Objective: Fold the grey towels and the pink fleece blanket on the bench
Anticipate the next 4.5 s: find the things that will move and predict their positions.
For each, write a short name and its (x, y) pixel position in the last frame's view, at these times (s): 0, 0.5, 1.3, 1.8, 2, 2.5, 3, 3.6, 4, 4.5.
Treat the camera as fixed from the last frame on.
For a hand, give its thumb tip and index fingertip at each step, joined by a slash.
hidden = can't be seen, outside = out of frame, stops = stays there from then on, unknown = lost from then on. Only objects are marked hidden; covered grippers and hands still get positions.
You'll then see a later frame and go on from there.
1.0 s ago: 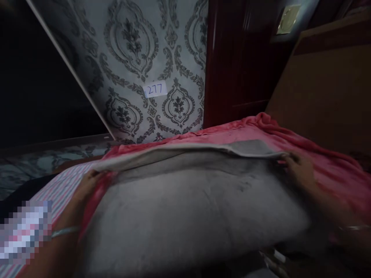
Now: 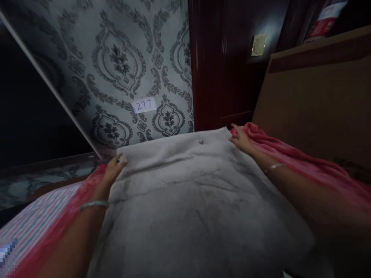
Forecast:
grey towel: (191, 208) (188, 227) (184, 225) (183, 218) (183, 218) (183, 219) (184, 219) (184, 219) (184, 219) (184, 222)
left hand: (125, 161)/(122, 156) (124, 197)/(126, 197) (143, 199)/(144, 200) (137, 191)/(138, 194) (134, 191)/(135, 194) (131, 193)/(132, 193) (132, 193)/(134, 197) (133, 193)/(135, 197) (135, 193)/(136, 196) (148, 201)/(144, 200)
right hand: (230, 145)/(227, 136) (241, 170)/(236, 167) (219, 184)/(216, 183) (211, 187)/(210, 179) (210, 188)/(208, 181) (207, 189)/(205, 179) (212, 181)/(211, 185) (211, 183)/(208, 184) (215, 178)/(212, 179) (211, 182)/(209, 181)

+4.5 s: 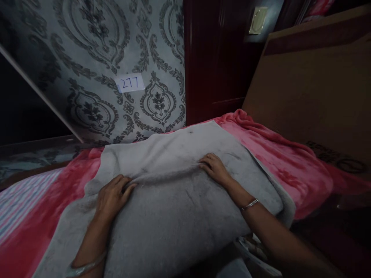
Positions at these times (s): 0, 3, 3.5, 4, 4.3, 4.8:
grey towel: (173, 201) (179, 188) (179, 190) (179, 192) (183, 193) (182, 207)
left hand: (136, 184)/(132, 183) (130, 179)/(126, 180) (131, 180)/(127, 181) (132, 179)/(128, 181) (132, 180)/(128, 181) (133, 182)/(131, 183)
right hand: (199, 165)/(198, 164) (254, 150)/(249, 141) (251, 153)/(244, 150) (256, 152)/(250, 150) (253, 154)/(248, 153) (183, 174)/(180, 172)

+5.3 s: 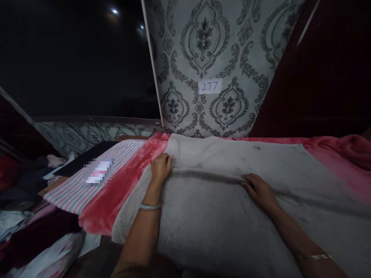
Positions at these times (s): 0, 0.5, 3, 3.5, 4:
grey towel: (223, 201) (229, 202) (217, 203) (220, 188) (224, 200)
left hand: (170, 157)/(170, 161) (148, 158)/(149, 155) unknown
right hand: (240, 181)/(239, 182) (241, 181)/(239, 181) outside unknown

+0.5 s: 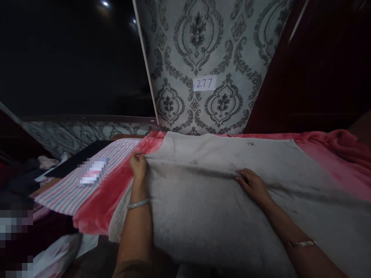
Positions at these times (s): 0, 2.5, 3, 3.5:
grey towel: (223, 197) (212, 198) (214, 183) (218, 196)
right hand: (235, 176)/(233, 177) outside unknown

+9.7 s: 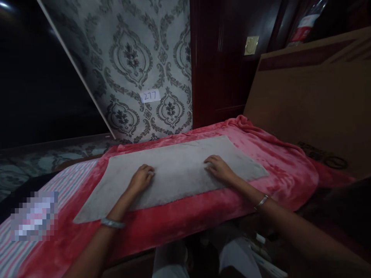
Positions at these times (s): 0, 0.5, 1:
left hand: (149, 173)/(152, 171) (156, 153)/(158, 150) (157, 150)/(157, 150)
right hand: (209, 166)/(204, 163) (189, 147)/(186, 144) (190, 143)/(189, 144)

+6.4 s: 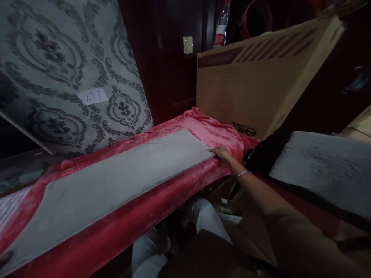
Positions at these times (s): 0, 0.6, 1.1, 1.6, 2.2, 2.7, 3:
grey towel: (128, 176) (127, 172) (141, 162) (147, 159) (147, 159) stops

